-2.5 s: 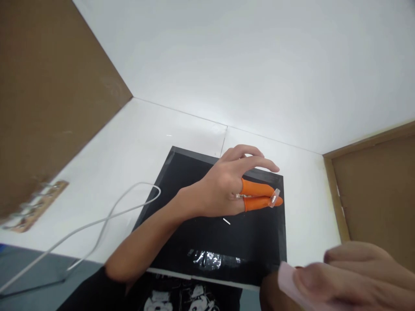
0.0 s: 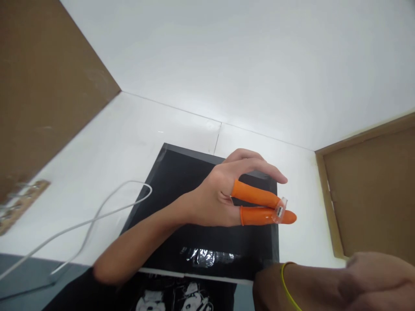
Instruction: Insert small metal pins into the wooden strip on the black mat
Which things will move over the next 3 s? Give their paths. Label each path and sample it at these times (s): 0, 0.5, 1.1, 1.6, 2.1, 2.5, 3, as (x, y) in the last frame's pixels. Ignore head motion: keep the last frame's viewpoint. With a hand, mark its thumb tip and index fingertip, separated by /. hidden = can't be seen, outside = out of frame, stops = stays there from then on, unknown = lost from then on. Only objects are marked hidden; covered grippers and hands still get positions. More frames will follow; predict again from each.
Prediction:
pink nail file: hidden hidden (354, 280) (294, 263) (275, 211) (244, 181) (235, 174)
metal pin with clear nail tip: (280, 210) (263, 195) (221, 195) (219, 194) (215, 194) stops
left hand: (280, 215)/(278, 215) (263, 200)/(264, 194) (220, 199)/(220, 194) (214, 195)/(216, 192) (216, 199)/(216, 192) (215, 201)/(216, 193) (218, 203)/(216, 193)

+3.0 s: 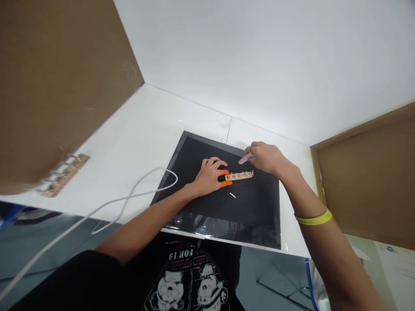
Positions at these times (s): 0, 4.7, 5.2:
left hand: (230, 183)/(228, 176) (62, 199)/(40, 200) (66, 196)/(49, 202)

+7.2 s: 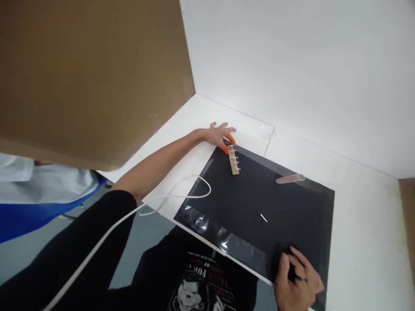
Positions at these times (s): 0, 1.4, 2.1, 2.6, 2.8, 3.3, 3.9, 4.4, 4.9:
pink nail file: (290, 179) (290, 179) (290, 179) (287, 171) (285, 174) (286, 169) (296, 167) (290, 173) (299, 187)
wooden strip with pins: (233, 161) (259, 181) stops
left hand: (228, 154)/(233, 147) (245, 182)/(244, 174) (227, 171)/(230, 161) (229, 147)/(229, 139) (234, 139)/(233, 134) (236, 140)/(235, 138) stops
right hand: (286, 256)/(286, 256) (285, 254)/(284, 254) (295, 204)/(300, 201) (276, 178)/(278, 173) (277, 178)/(278, 176) (282, 176)/(284, 173) (292, 177)/(295, 177) (293, 177)/(297, 174) (306, 175)/(298, 174)

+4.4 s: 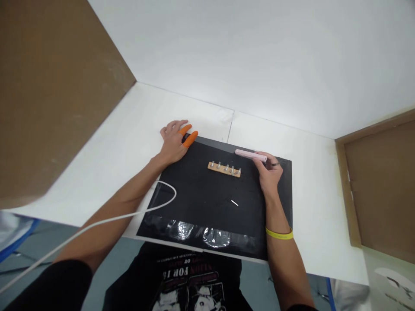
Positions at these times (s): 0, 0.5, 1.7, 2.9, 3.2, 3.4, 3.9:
pink nail file: (251, 155) (261, 166) (248, 169) stops
metal pin with clear nail tip: (213, 164) (213, 164) (213, 164) (215, 164) (213, 163) (172, 161) (219, 278)
small white stick: (235, 203) (235, 203) (233, 198) (245, 200) hidden hidden hidden
left hand: (193, 134)/(194, 129) (194, 133)/(194, 130) (192, 132)/(195, 128) (214, 165)/(214, 159) (210, 162)/(209, 160) (171, 160)/(170, 159) (217, 268)/(216, 263)
right hand: (254, 159)/(257, 155) (265, 155)/(260, 155) (239, 202)/(235, 201) (245, 203)/(242, 202) (251, 206)/(246, 203) (261, 221)/(255, 214) (289, 262)/(295, 264)

